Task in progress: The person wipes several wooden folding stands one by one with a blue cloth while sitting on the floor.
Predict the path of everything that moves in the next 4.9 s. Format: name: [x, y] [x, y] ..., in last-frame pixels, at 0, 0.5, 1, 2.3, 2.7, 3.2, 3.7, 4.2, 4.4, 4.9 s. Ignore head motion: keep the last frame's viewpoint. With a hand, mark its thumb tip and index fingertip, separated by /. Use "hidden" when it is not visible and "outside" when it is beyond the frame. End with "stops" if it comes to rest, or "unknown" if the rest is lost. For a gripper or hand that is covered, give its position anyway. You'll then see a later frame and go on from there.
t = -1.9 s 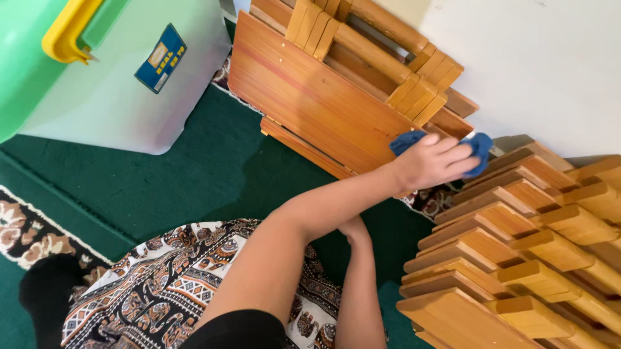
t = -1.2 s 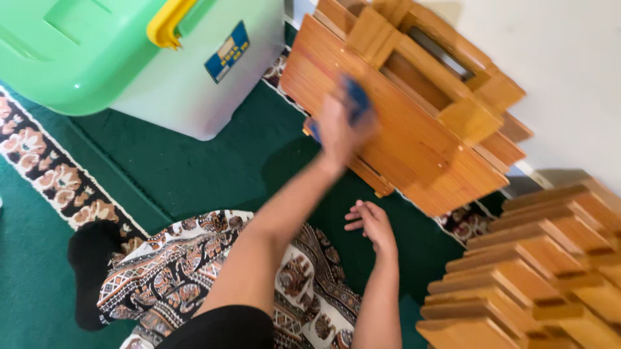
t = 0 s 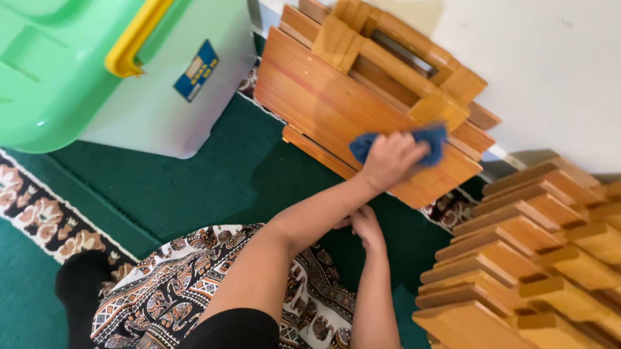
blue cloth: [403, 145] [364, 182] [379, 271] [317, 248] [235, 234] [220, 253] [222, 278] outside outside outside
wooden folding stand: [490, 328] [490, 328] outside outside outside outside outside outside outside outside
left hand: [420, 158]/[419, 141] [381, 199]/[380, 182] [388, 274]/[384, 254] [320, 237]/[324, 228] [230, 226]/[238, 210] [207, 240]/[219, 224] [218, 272]/[234, 242] outside/[388, 346] outside [320, 318]/[329, 282]
right hand: [349, 203]/[341, 206] [368, 231]/[364, 233] [568, 340]/[604, 321] outside [341, 289]/[368, 285] [307, 328]/[345, 317] outside outside outside outside

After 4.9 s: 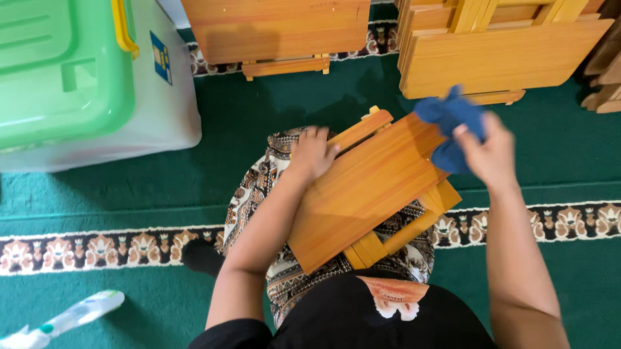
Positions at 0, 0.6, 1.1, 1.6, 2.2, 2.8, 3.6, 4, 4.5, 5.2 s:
blue cloth: [452, 128] [357, 166] [343, 184] [350, 182] [294, 196] [327, 172] [363, 132] [361, 135] [349, 162] [335, 109]
wooden folding stand: [374, 192] [375, 191] [377, 192] [378, 188] [362, 188] [365, 191] [359, 174] [357, 171] [359, 177] [354, 157]
left hand: [341, 146]/[330, 125] [346, 137]/[338, 140] [348, 138]/[340, 136] [350, 152]/[350, 126] [274, 189]/[269, 173] [269, 168]/[268, 156] [301, 167]/[283, 152] [319, 174]/[306, 149] [323, 188]/[315, 158] [323, 186]/[324, 170]
right hand: [462, 126]/[469, 109] [379, 186]/[370, 163] [366, 203]/[356, 180] [365, 199]/[355, 180] [307, 219]/[295, 193] [331, 194]/[329, 170] [360, 151]/[366, 130] [371, 148]/[371, 126] [365, 174]/[359, 155] [353, 122]/[341, 110]

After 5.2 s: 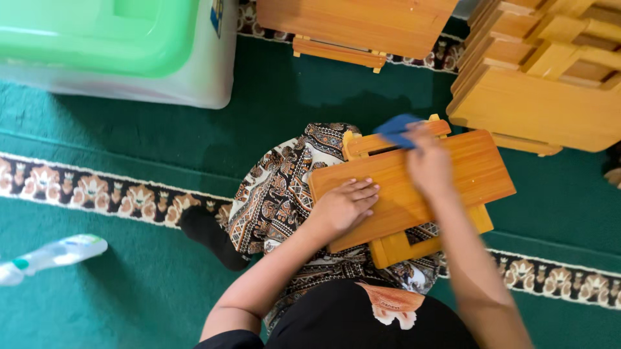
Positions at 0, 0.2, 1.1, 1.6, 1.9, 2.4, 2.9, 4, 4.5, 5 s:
blue cloth: [400, 132] [433, 126] [345, 189] [436, 166] [370, 183] [402, 176] [439, 156] [450, 231] [445, 170] [371, 39]
wooden folding stand: [411, 192] [414, 193] [436, 204] [442, 203] [444, 204] [438, 191] [432, 185] [432, 190] [424, 162] [360, 68]
left hand: [370, 214]/[376, 197] [373, 213]/[378, 197] [317, 176]/[330, 157] [336, 177]/[331, 156] [347, 180]/[335, 160] [394, 192]/[390, 158] [392, 192]/[391, 161] [383, 205]/[385, 175] [324, 181]/[317, 131] [288, 76]/[258, 48]
right hand: [416, 152]/[406, 135] [438, 140]/[430, 126] [365, 221]/[353, 200] [423, 194]/[427, 168] [393, 210]/[382, 189] [414, 209]/[409, 184] [440, 185]/[443, 163] [454, 249]/[453, 230] [445, 189]/[453, 167] [380, 62]/[374, 33]

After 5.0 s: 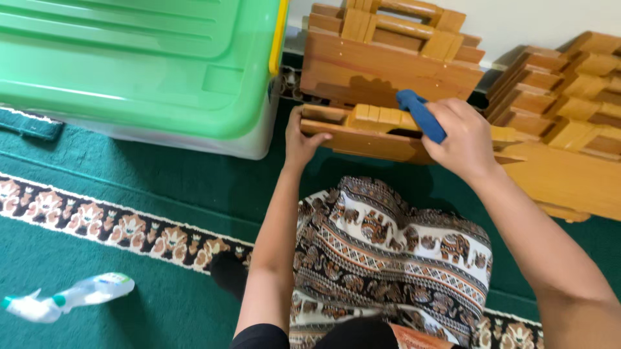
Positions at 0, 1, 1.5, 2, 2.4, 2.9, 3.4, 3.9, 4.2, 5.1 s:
blue cloth: [421, 115] [465, 107] [449, 132] [466, 126] [443, 104] [333, 100] [322, 74] [317, 77] [314, 109] [460, 92]
wooden folding stand: [403, 134] [380, 95] [384, 95] [389, 95] [391, 89] stops
left hand: [335, 135]/[310, 110] [316, 80]/[298, 66] [319, 72]/[305, 67] [319, 83]/[284, 63] [317, 122]/[309, 109] [329, 132]/[322, 121] [328, 131]/[320, 119] [330, 132]/[322, 121] [329, 135]/[323, 130] [337, 100]/[321, 80]
right hand: [427, 134]/[425, 111] [466, 100]/[477, 97] [444, 132]/[454, 130] [462, 127]/[469, 126] [415, 118]/[439, 95] [336, 119]/[322, 97] [323, 93]/[310, 68] [314, 94]/[299, 77] [312, 113]/[295, 103] [440, 112]/[461, 87]

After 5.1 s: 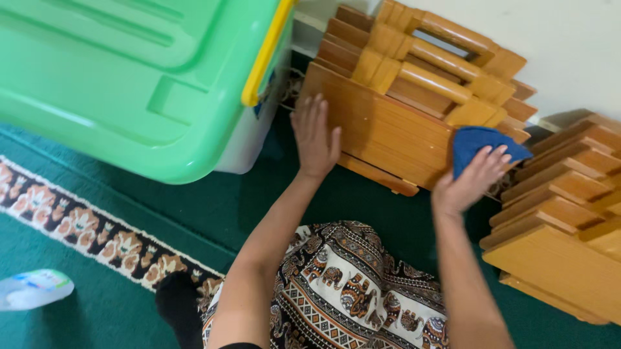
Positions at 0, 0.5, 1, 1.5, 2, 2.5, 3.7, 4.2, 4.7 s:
blue cloth: [483, 150] [464, 150] [467, 166] [493, 168] [421, 167] [390, 152] [324, 87] [318, 77] [315, 106]
left hand: [337, 129]/[322, 104] [384, 112]/[382, 85] [384, 114]/[383, 87] [385, 114]/[383, 87] [387, 116]/[383, 87] [398, 161]/[382, 135] [349, 97]/[320, 78] [342, 78]/[308, 62] [332, 128]/[312, 108]
right hand: [454, 166]/[486, 146] [444, 167]/[469, 144] [446, 172]/[483, 164] [467, 173]/[508, 166] [414, 189]/[424, 164] [450, 174]/[438, 155] unknown

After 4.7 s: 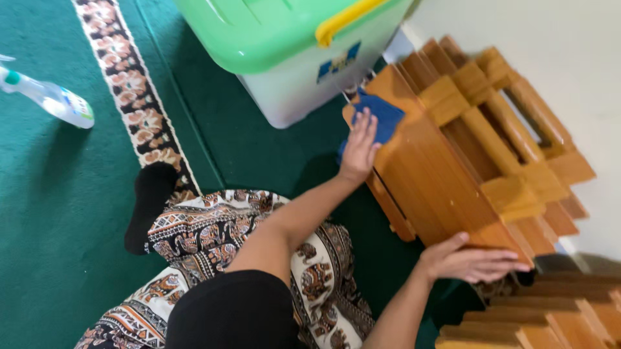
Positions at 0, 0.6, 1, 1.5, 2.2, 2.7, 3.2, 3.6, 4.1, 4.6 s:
blue cloth: [376, 120] [394, 209] [450, 136] [467, 158] [528, 179] [487, 120] [524, 187] [458, 167] [446, 156] [455, 145]
left hand: [377, 148]/[371, 120] [398, 223]/[390, 197] [438, 167]/[439, 130] [438, 169]/[455, 139] [528, 198]/[546, 168] [493, 139]/[505, 107] [503, 204]/[531, 180] [511, 154]/[524, 131] [495, 165]/[514, 150] [491, 163]/[490, 150]

